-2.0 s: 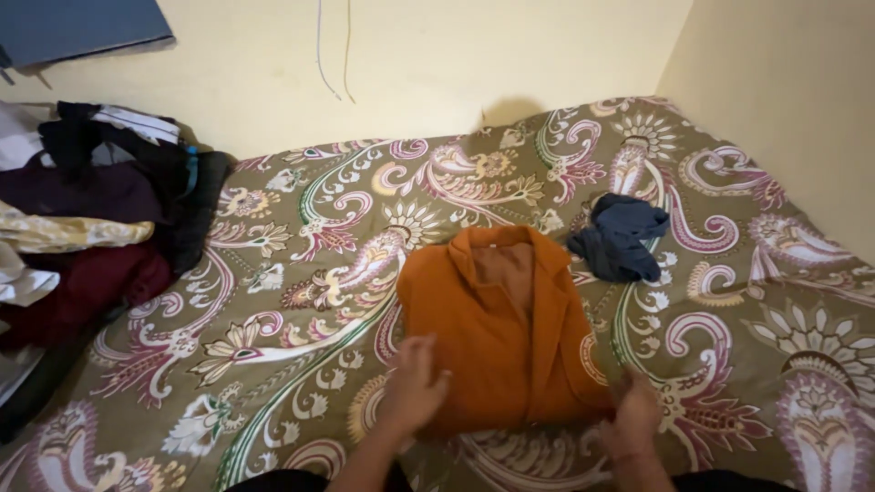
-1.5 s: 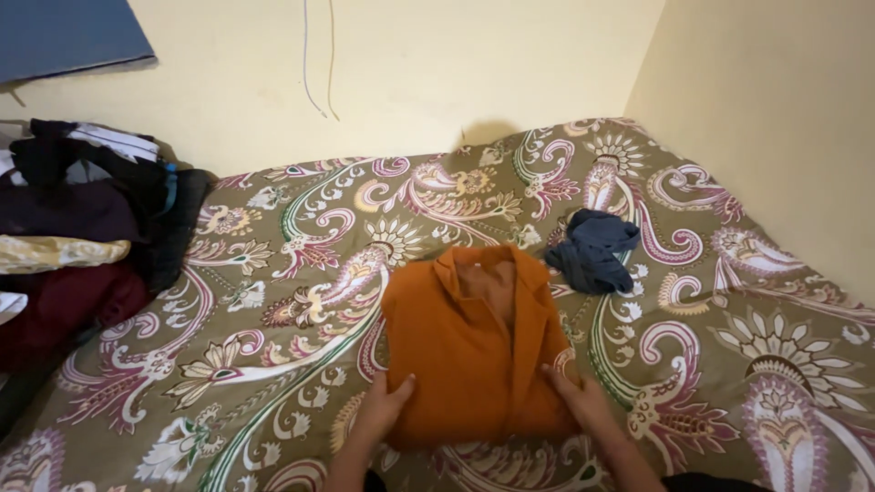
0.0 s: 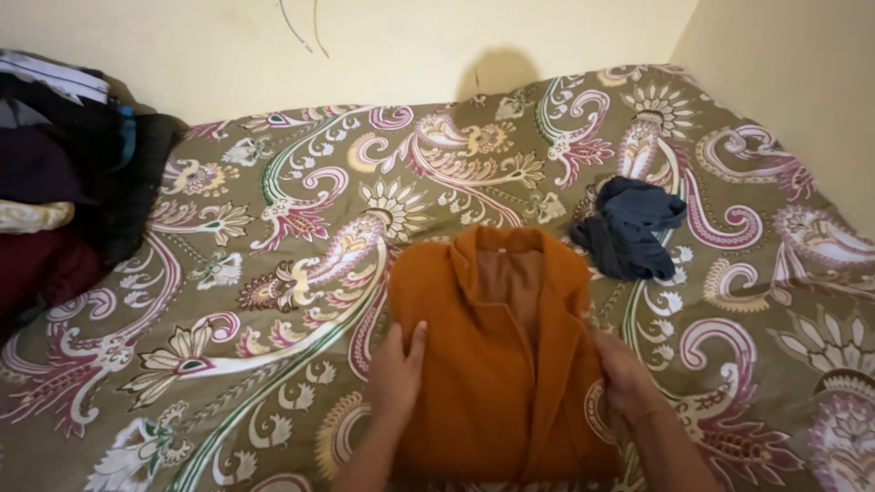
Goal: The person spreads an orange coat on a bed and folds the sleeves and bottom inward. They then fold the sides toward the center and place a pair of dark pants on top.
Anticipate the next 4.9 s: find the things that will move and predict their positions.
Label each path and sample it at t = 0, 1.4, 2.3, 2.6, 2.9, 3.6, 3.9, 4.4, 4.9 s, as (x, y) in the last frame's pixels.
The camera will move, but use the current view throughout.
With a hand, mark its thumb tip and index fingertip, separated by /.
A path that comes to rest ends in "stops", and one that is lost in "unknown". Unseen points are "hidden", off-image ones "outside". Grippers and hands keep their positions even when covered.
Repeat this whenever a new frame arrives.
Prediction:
orange coat: (495, 366) (486, 347) (490, 329) (494, 333) (492, 335) (494, 348) (501, 354) (510, 346) (504, 366)
left hand: (422, 326)/(406, 341) (403, 261)/(389, 270) (434, 256)/(426, 268) (432, 265)/(420, 275) (434, 284)/(432, 255) (445, 277)/(430, 252) (443, 296)/(430, 265) (525, 437)/(524, 399) (468, 442)/(474, 410)
right hand: (588, 322)/(562, 324) (576, 266)/(550, 274) (448, 245)/(463, 267) (452, 248)/(444, 260) (447, 262)/(448, 264) (511, 241)/(523, 227) (534, 255)/(541, 240) (564, 382)/(573, 383) (540, 440)/(541, 405)

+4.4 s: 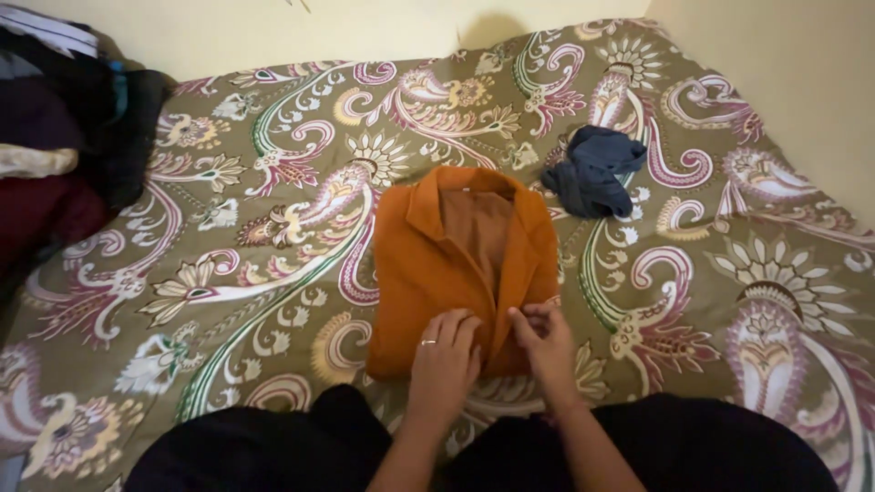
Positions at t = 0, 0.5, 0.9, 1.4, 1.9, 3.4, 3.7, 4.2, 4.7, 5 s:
orange coat: (466, 276) (460, 291) (460, 289) (456, 283) (460, 288) (454, 295) stops
left hand: (476, 350)/(475, 318) (427, 356)/(433, 330) (396, 343)/(369, 348) (377, 347)/(368, 352) (412, 346)/(376, 351) (437, 298)/(408, 265) (436, 299)/(412, 265) (433, 285)/(416, 261) (423, 281)/(410, 253) (431, 283)/(418, 257)
right hand: (516, 311)/(525, 313) (491, 357)/(493, 328) (542, 339)/(546, 343) (549, 333)/(552, 336) (552, 328)/(546, 329) (480, 296)/(489, 263) (509, 289)/(515, 263) (534, 297)/(539, 258) (514, 289)/(521, 257) (509, 304)/(514, 299)

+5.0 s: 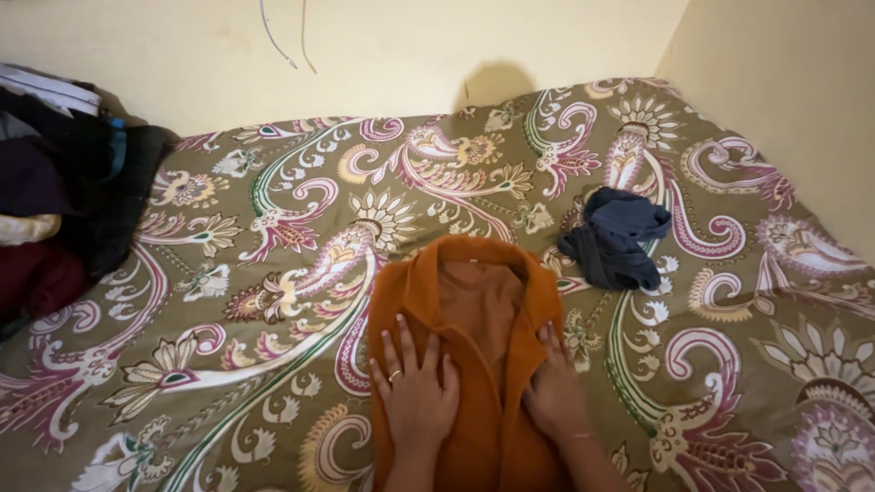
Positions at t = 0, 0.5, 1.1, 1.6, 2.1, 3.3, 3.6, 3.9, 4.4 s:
left hand: (446, 360)/(431, 329) (445, 375)/(415, 338) (446, 379)/(420, 342) (448, 380)/(421, 341) (448, 381)/(421, 340) (447, 328)/(416, 287) (448, 328)/(414, 285) (446, 308)/(417, 283) (454, 301)/(416, 266)
right hand: (530, 378)/(535, 372) (565, 353)/(565, 318) (449, 322)/(468, 280) (445, 316)/(449, 283) (455, 320)/(468, 307) (462, 382)/(465, 347) (496, 364)/(492, 335) (517, 355)/(526, 324) (522, 355)/(529, 322)

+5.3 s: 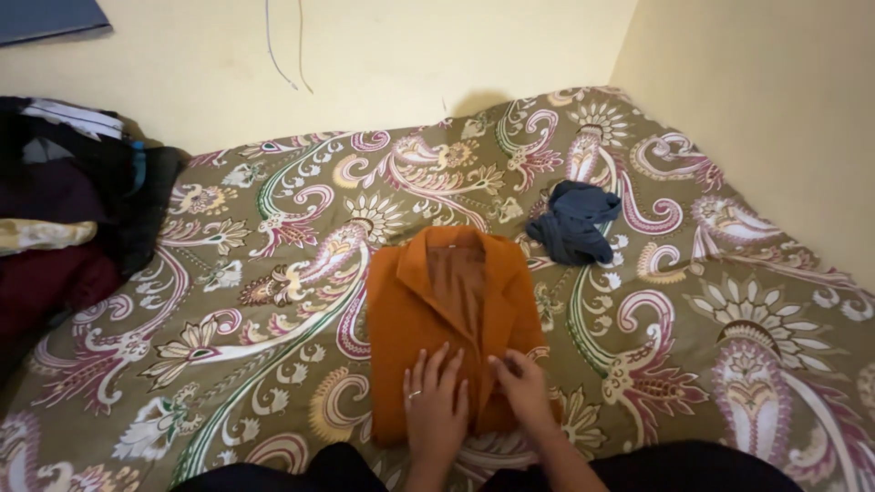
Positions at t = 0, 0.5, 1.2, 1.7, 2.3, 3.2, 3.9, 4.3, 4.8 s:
left hand: (464, 381)/(457, 351) (474, 365)/(461, 358) (477, 321)/(455, 311) (468, 322)/(459, 323) (460, 310)/(449, 322) (467, 361)/(448, 328) (466, 360)/(447, 328) (509, 334)/(499, 293) (555, 355)/(545, 330)
right hand: (490, 363)/(497, 365) (488, 373)/(491, 369) (469, 395)/(474, 358) (463, 376)/(475, 329) (473, 363)/(477, 340) (492, 364)/(503, 331) (509, 337)/(513, 303) (530, 301)/(527, 280) (571, 253)/(583, 229)

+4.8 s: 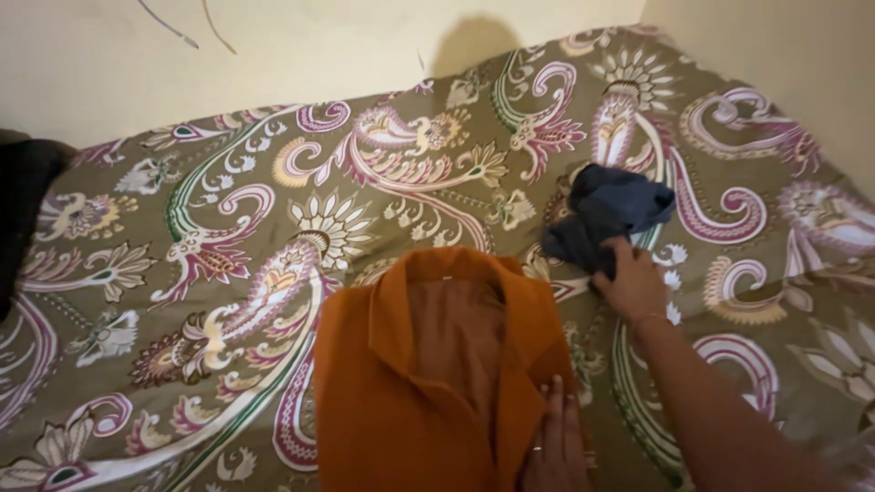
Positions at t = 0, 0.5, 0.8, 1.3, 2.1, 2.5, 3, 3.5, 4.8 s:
dark blue garment: (607, 219) (633, 348) (590, 469) (603, 421) (607, 460) (554, 468) (542, 476) outside (334, 490)
left hand: (582, 437)/(565, 399) (548, 476)/(547, 416) outside/(484, 464) outside/(480, 445) outside/(466, 457) outside/(463, 453) outside/(460, 454) outside/(473, 406) (392, 491)/(359, 397)
right hand: (594, 277)/(609, 244) (645, 391)/(666, 364) (556, 460)/(598, 438) (595, 431)/(604, 406) (603, 443)/(624, 404) (521, 473)/(498, 422) (500, 487)/(481, 433) outside/(716, 401) (431, 444)/(407, 403)

